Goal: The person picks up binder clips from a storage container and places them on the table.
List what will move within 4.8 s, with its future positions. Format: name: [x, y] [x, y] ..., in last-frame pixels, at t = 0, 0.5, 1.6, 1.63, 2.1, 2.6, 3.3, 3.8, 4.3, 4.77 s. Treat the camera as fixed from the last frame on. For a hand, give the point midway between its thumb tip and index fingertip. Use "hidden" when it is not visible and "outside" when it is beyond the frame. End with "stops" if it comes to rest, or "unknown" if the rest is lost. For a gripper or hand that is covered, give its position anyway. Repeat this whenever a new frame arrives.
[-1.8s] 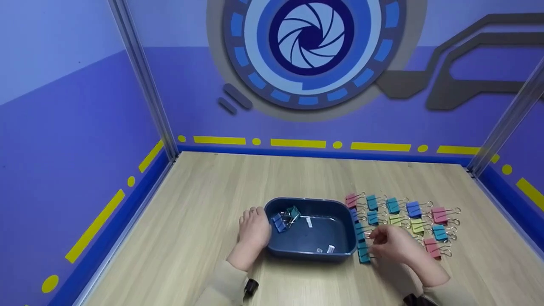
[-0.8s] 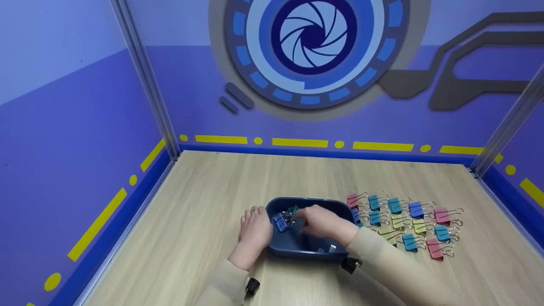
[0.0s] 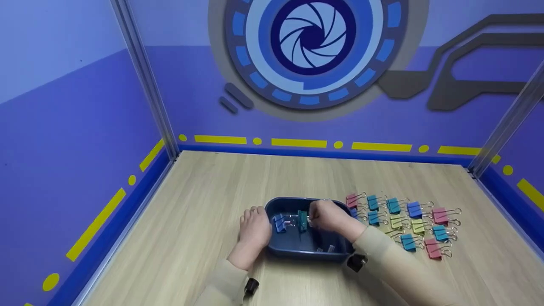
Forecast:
teal binder clip: [303, 220] [303, 226] [304, 227] [304, 226] [310, 220] [327, 217] [377, 226] [397, 251] [393, 258] [394, 254]
right hand: [316, 225] [318, 230] [311, 225] [311, 225] [318, 221] [336, 217] [385, 229] [404, 251] [401, 257] [399, 249]

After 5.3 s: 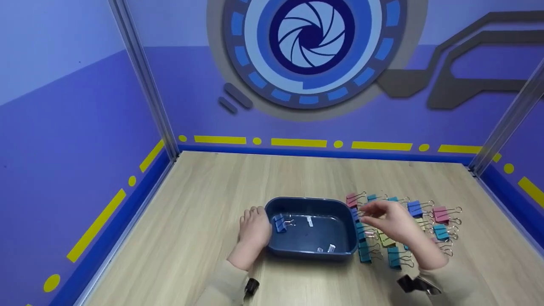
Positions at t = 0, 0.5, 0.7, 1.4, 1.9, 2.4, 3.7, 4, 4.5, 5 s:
blue binder clip: [280, 224] [280, 224] [280, 224] [280, 224] [280, 224] [281, 224] [344, 219] [377, 226] [426, 250] [422, 262]
right hand: [363, 217] [331, 210] [320, 211] [293, 221] [287, 223] [290, 223] [354, 218] [388, 226] [433, 249] [431, 260]

